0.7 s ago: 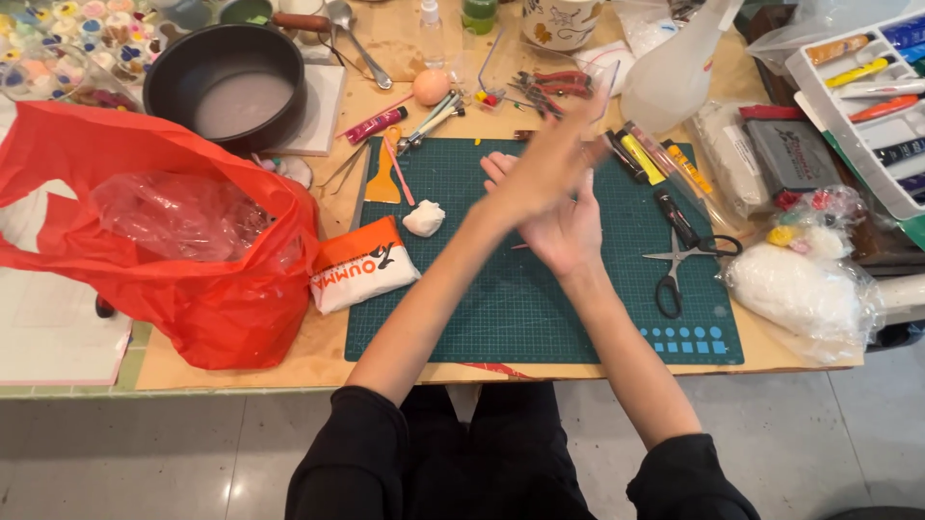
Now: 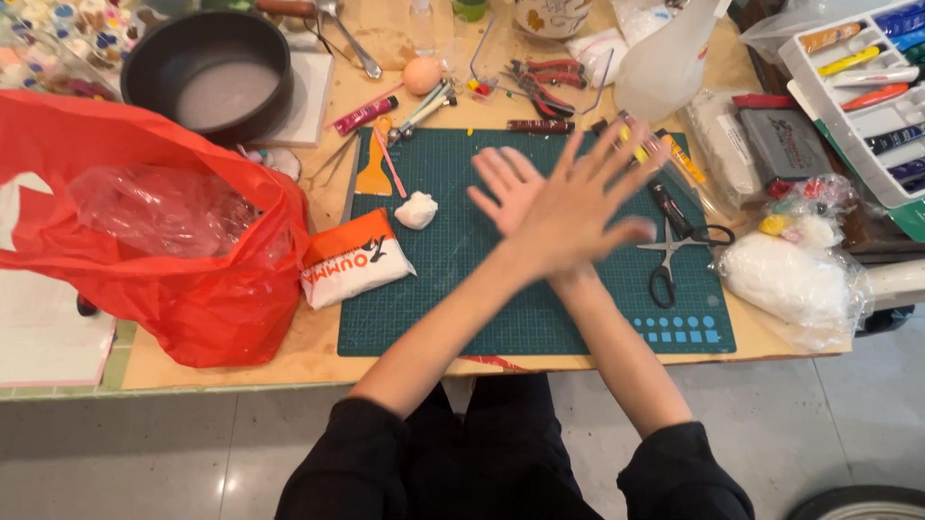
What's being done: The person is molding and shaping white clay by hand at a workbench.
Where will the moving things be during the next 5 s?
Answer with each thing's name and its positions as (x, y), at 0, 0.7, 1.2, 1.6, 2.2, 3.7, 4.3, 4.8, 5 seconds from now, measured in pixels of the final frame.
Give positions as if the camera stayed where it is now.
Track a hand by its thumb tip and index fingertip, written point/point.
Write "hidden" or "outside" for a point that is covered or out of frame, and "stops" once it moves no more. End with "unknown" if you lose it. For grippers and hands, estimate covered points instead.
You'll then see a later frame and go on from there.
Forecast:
small white clay piece: hidden hidden hidden (578, 201) (554, 169) hidden hidden hidden hidden
left hand: (643, 224)/(644, 139) (654, 217)/(625, 122) (648, 212)/(624, 123) (585, 101)/(582, 77) (553, 186)/(557, 171) (617, 281)/(620, 183) (619, 284)/(627, 192) (617, 275)/(626, 193) (616, 264)/(621, 193)
right hand: (580, 165)/(515, 145) (632, 178)/(584, 129) (646, 177)/(591, 122) (646, 160)/(562, 120) (611, 144)/(566, 107) (690, 152)/(633, 103) (684, 148)/(627, 104) (670, 147)/(604, 107) (659, 143)/(590, 103)

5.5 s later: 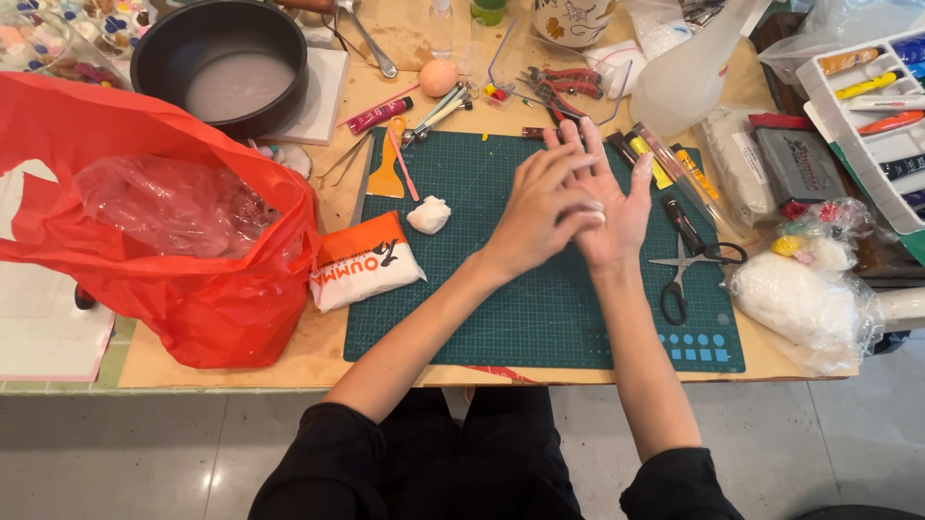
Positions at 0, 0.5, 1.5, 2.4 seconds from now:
small white clay piece: (596, 214) (553, 189) (560, 182) (558, 179)
left hand: (594, 221)/(594, 207) (541, 182)/(557, 195) (559, 194)/(564, 193) (552, 191)/(560, 199)
right hand: (656, 151)/(584, 117) (559, 188)/(545, 172) (574, 179)/(555, 178) (574, 180)/(554, 179)

